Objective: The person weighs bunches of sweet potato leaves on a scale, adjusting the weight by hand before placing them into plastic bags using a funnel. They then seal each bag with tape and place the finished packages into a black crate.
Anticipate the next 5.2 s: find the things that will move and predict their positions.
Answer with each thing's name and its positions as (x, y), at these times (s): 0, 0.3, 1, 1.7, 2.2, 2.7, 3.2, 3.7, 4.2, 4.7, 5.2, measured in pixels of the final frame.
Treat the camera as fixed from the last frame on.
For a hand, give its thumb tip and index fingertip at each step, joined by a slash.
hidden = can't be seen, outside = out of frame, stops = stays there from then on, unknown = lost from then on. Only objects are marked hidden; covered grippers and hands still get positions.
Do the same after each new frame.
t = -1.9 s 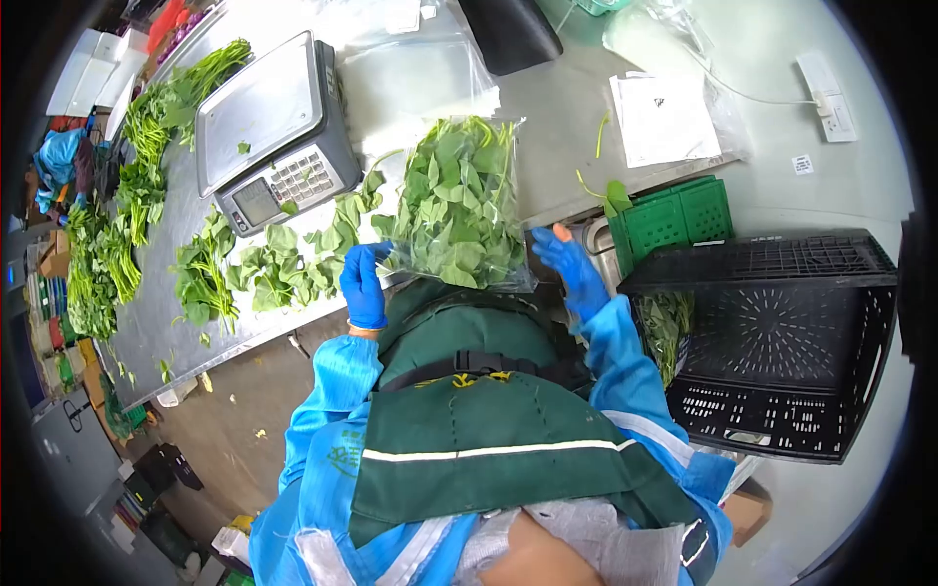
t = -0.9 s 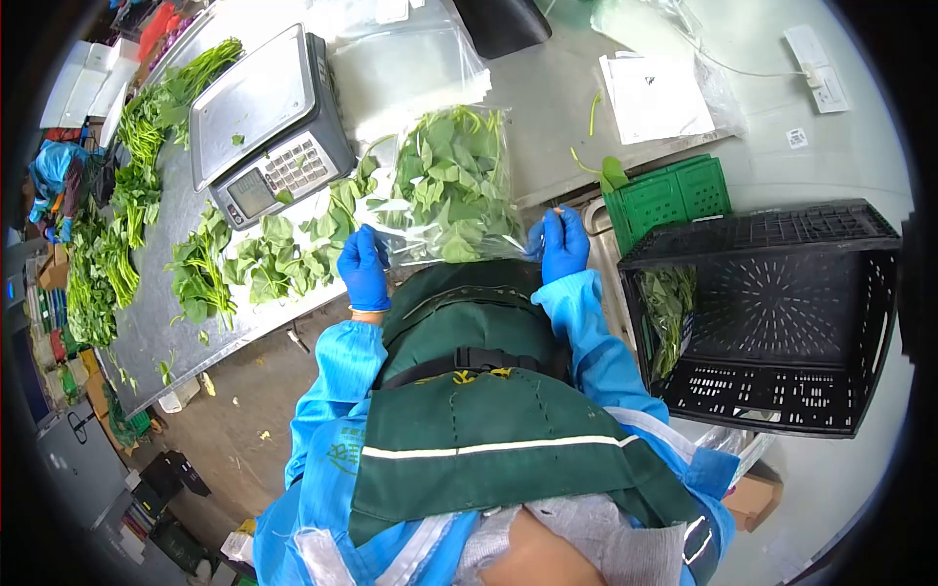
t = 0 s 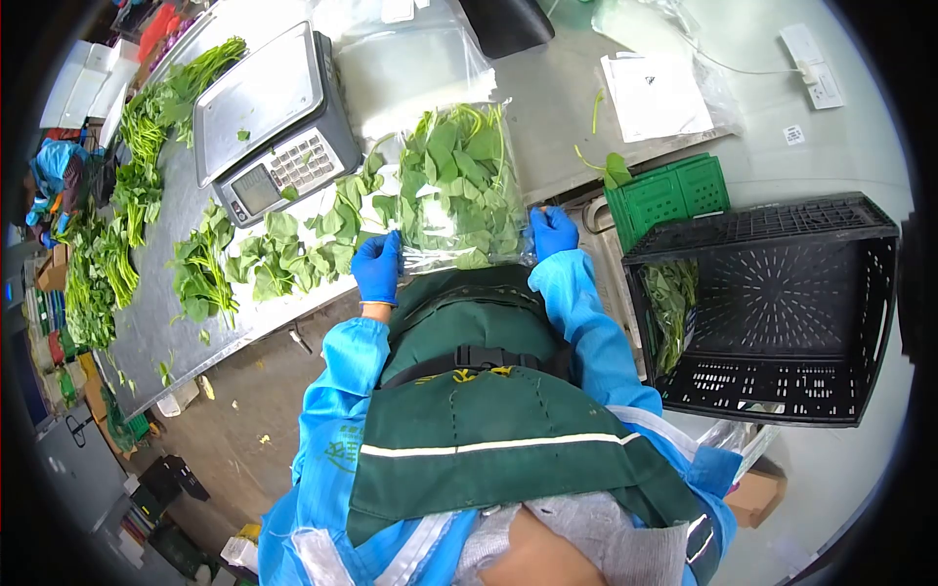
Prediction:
clear bag of sweet potato leaves: (460, 188) (460, 184) (547, 200) (599, 208) (703, 330) (682, 313) (680, 297) stops
small bunch of sweet potato leaves: (205, 270) (205, 270) (205, 270) (205, 270) (205, 270) (205, 270) (205, 270) (205, 270) (205, 270) (198, 265) (183, 274)
left hand: (391, 233)/(393, 237) (407, 263)/(392, 225) (486, 218)/(502, 186) (556, 216)/(567, 191) (657, 328)/(657, 290) (621, 320)/(618, 304) (562, 316)/(566, 299) (447, 330)/(447, 312) (256, 346)/(252, 337) (214, 286)/(203, 288) (194, 286)/(203, 277)
right hand: (533, 210)/(534, 209) (534, 245)/(557, 203) (644, 110)/(629, 109) (616, 292)/(627, 250) (687, 387)/(694, 371) (690, 304)/(669, 298) (748, 415)/(751, 411) outside outside (173, 290)/(186, 282) (205, 297)/(209, 289)

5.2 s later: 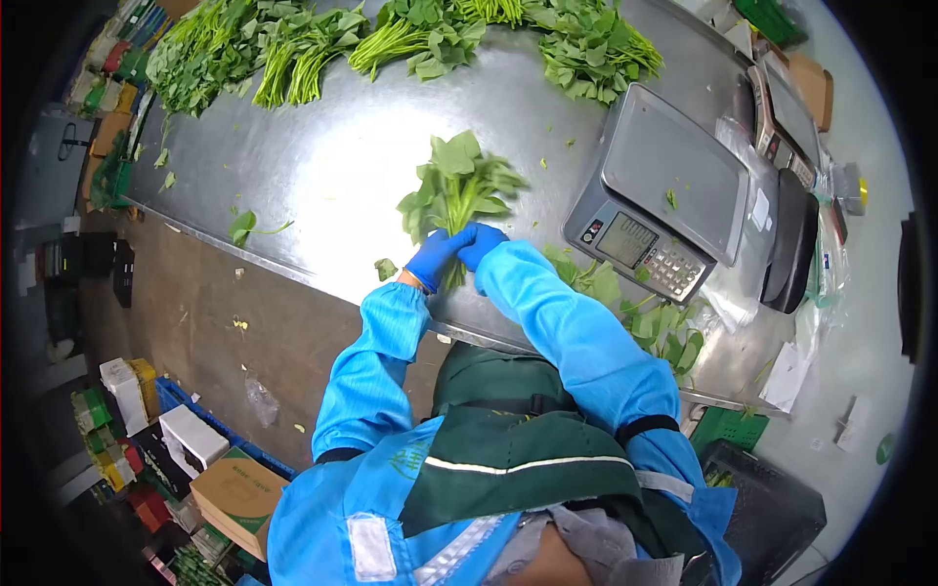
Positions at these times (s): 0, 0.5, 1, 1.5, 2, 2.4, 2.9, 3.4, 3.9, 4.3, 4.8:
small bunch of sweet potato leaves: (457, 198) (420, 195) (358, 216) (380, 227) (452, 199) (495, 231) (533, 192) (594, 166) (547, 175) (750, 192) (731, 164)
large bunch of sweet potato leaves: (415, 41) (415, 41) (415, 41) (415, 41) (415, 41) (415, 41) (430, 32) (442, 96) (467, 187) (539, 129) (688, 135)
left hand: (466, 230)/(470, 224) (439, 201)/(447, 187) (389, 224)/(396, 216) (418, 244)/(426, 234) (464, 250)/(470, 242) (435, 227)/(447, 218) (404, 59)/(386, 18) (442, 128)/(478, 116) (459, 214)/(494, 213) (559, 201)/(567, 170) (683, 171)/(673, 151)
right hand: (456, 247)/(460, 239) (519, 200)/(500, 207) (502, 190)/(504, 179) (439, 255)/(446, 227) (474, 251)/(472, 229) (545, 252)/(531, 238) (545, 247)/(547, 228) (570, 223)/(575, 207) (521, 229)/(541, 211) (705, 232)/(727, 221) (696, 197)/(702, 189)

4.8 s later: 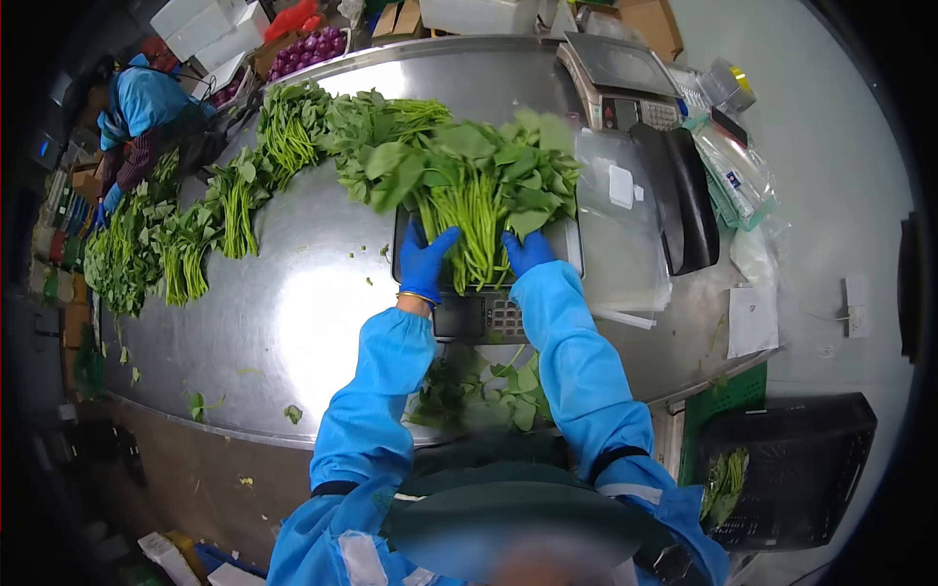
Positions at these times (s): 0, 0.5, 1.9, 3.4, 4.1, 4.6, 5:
large bunch of sweet potato leaves: (457, 188) (498, 190) (482, 205) stops
bunch of sweet potato leaves: (239, 198) (239, 198) (239, 198) (251, 220) (311, 290) (319, 294) (276, 292)
black funnel sheet: (680, 198) (680, 198) (648, 303) (641, 297) stops
handful of sweet potato stems: hidden hidden hidden hidden (356, 276) (368, 276) (406, 192)
left hand: (455, 232)/(447, 215) (487, 249)/(482, 225) (424, 385)/(416, 368) (274, 242)/(266, 238) (338, 324)/(346, 313) (347, 328)/(353, 318) (313, 319)/(310, 302)
right hand: (504, 236)/(514, 221) (521, 240)/(528, 221) (663, 345)/(667, 335) (371, 331)/(372, 323) (355, 331)/(362, 315) (373, 332)/(377, 324) (393, 290)/(398, 271)

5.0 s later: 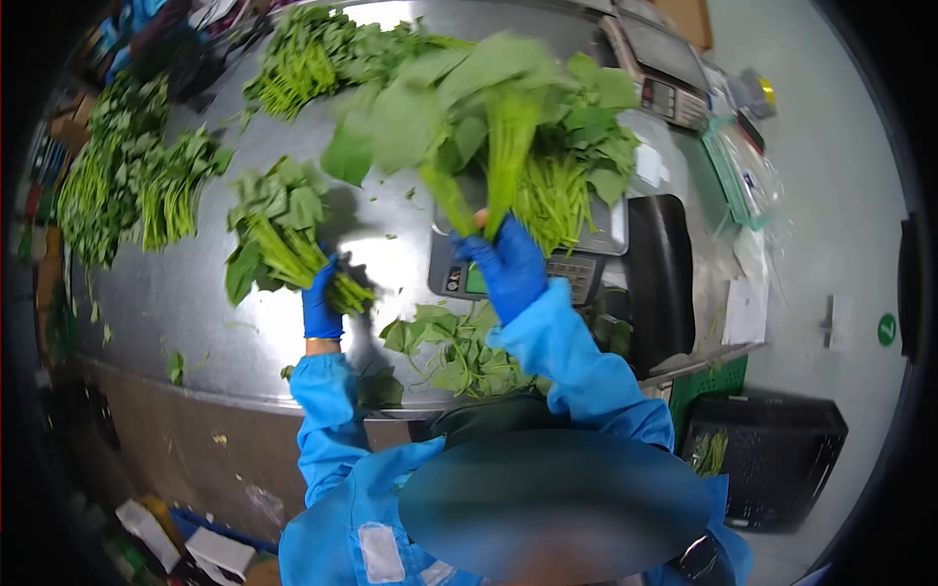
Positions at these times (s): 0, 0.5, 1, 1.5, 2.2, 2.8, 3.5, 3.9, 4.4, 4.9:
large bunch of sweet potato leaves: (564, 161) (564, 161) (564, 161) (564, 161) (564, 161) (564, 161) (591, 168) (705, 251) (642, 280) (670, 289)
bunch of sweet potato leaves: (289, 234) (332, 230) (341, 241) (341, 241) (332, 232) (325, 239) stops
black funnel sheet: (660, 278) (660, 278) (660, 278) (660, 278) (663, 273) (656, 267) (664, 284) (664, 284) (664, 284) (668, 296)
handful of sweet potato stems: (491, 132) (640, 153) (668, 155) (646, 126) (582, 128) hidden hidden hidden hidden hidden
left hand: (331, 268)/(326, 248) (348, 282)/(336, 267) (353, 299)/(339, 277) (493, 212)/(448, 178) (367, 278)/(342, 253) (445, 212)/(438, 199) (594, 191)/(583, 180) (679, 299)/(680, 284) (625, 314)/(618, 302) (664, 324)/(650, 309)
right hand: (468, 241)/(473, 220) (597, 192)/(592, 183) (635, 235)/(619, 204) (623, 215)/(604, 184) (632, 254)/(654, 237) (638, 255)/(647, 240) (589, 221)/(580, 196) (680, 311)/(684, 293) (659, 335)/(669, 300) (699, 281)/(695, 277)

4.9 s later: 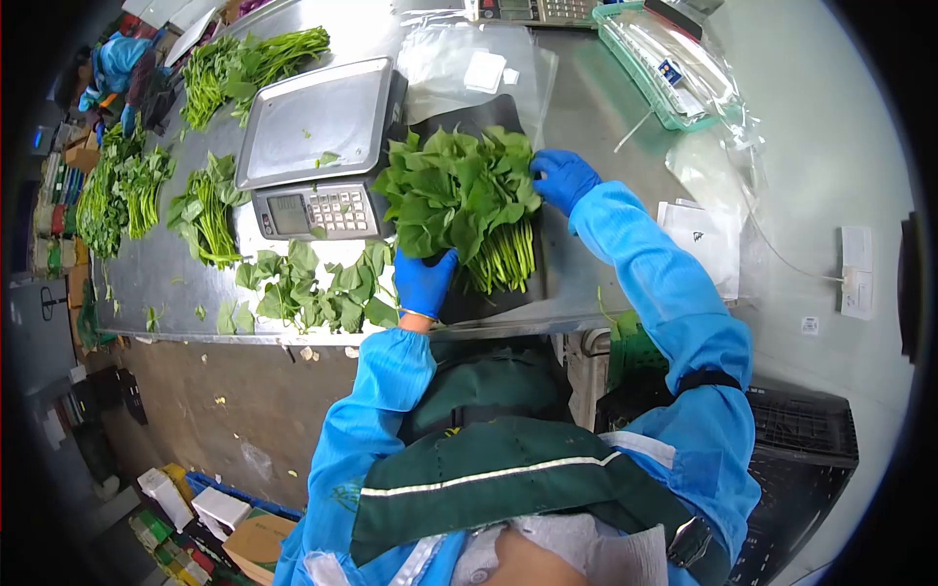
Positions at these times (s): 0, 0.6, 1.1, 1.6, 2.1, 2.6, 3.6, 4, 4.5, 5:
large bunch of sweet potato leaves: (466, 202) (525, 219) (505, 203) (589, 288) (547, 304) (562, 337) (537, 294) (545, 273) (639, 292) (568, 241)
black funnel sheet: (469, 212) (513, 223) (505, 222) (546, 280) (497, 288) (522, 307) (500, 290) (496, 275) (587, 280) (525, 245)
clear plastic bag: hidden hidden hidden hidden (489, 119) (481, 128) (489, 134) (487, 137) (597, 194) (553, 173)
left hand: (455, 248)/(432, 229) (496, 265)/(527, 213) (500, 251)/(502, 249) (508, 250)/(511, 239) (484, 177)/(484, 172) (494, 195)/(496, 190) (477, 181)/(480, 173) (454, 196)/(418, 168) (435, 205)/(426, 191) (505, 263)/(516, 260)
right hand: (545, 192)/(536, 188) (525, 196)/(535, 171) (533, 223)/(531, 173) (548, 335)/(574, 286) (515, 346)/(550, 295) (528, 371)/(569, 326) (507, 313)/(549, 273) (506, 290)/(540, 253) (594, 293)/(606, 277) (532, 260)/(565, 238)

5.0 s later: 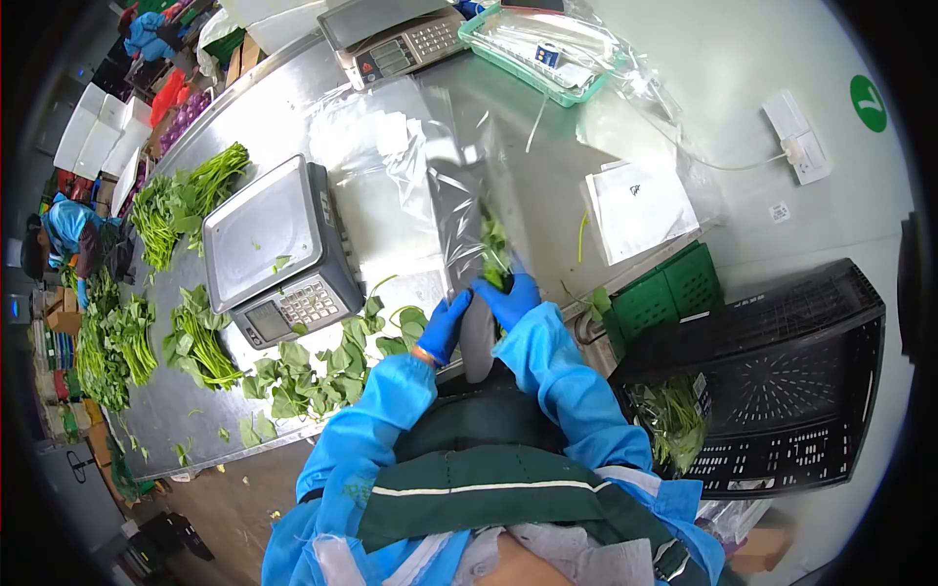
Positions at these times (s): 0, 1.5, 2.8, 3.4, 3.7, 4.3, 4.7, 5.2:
large bunch of sweet potato leaves: (494, 252) (378, 329) (408, 336) (463, 308) (463, 320) (455, 339) (446, 340) (446, 349)
black funnel sheet: (472, 271) (377, 326) (471, 128) (516, 236) stops
clear plastic bag: (469, 198) (396, 385) (399, 324) (463, 318) (470, 334) (472, 363) (466, 363) (464, 375)
left hand: (462, 294)/(473, 287) (358, 403)/(318, 279) (433, 423)/(444, 414) (430, 354)/(425, 327) (436, 403)/(431, 386) (448, 428)/(455, 427) (443, 436)/(449, 431) (439, 438)/(445, 435)
right hand: (479, 282)/(503, 249) (466, 326)/(470, 311) (512, 294)/(515, 257) (549, 354)/(546, 350) (551, 385)/(549, 379) (498, 438)/(497, 419) (460, 455)/(455, 442) (459, 462)/(458, 451)

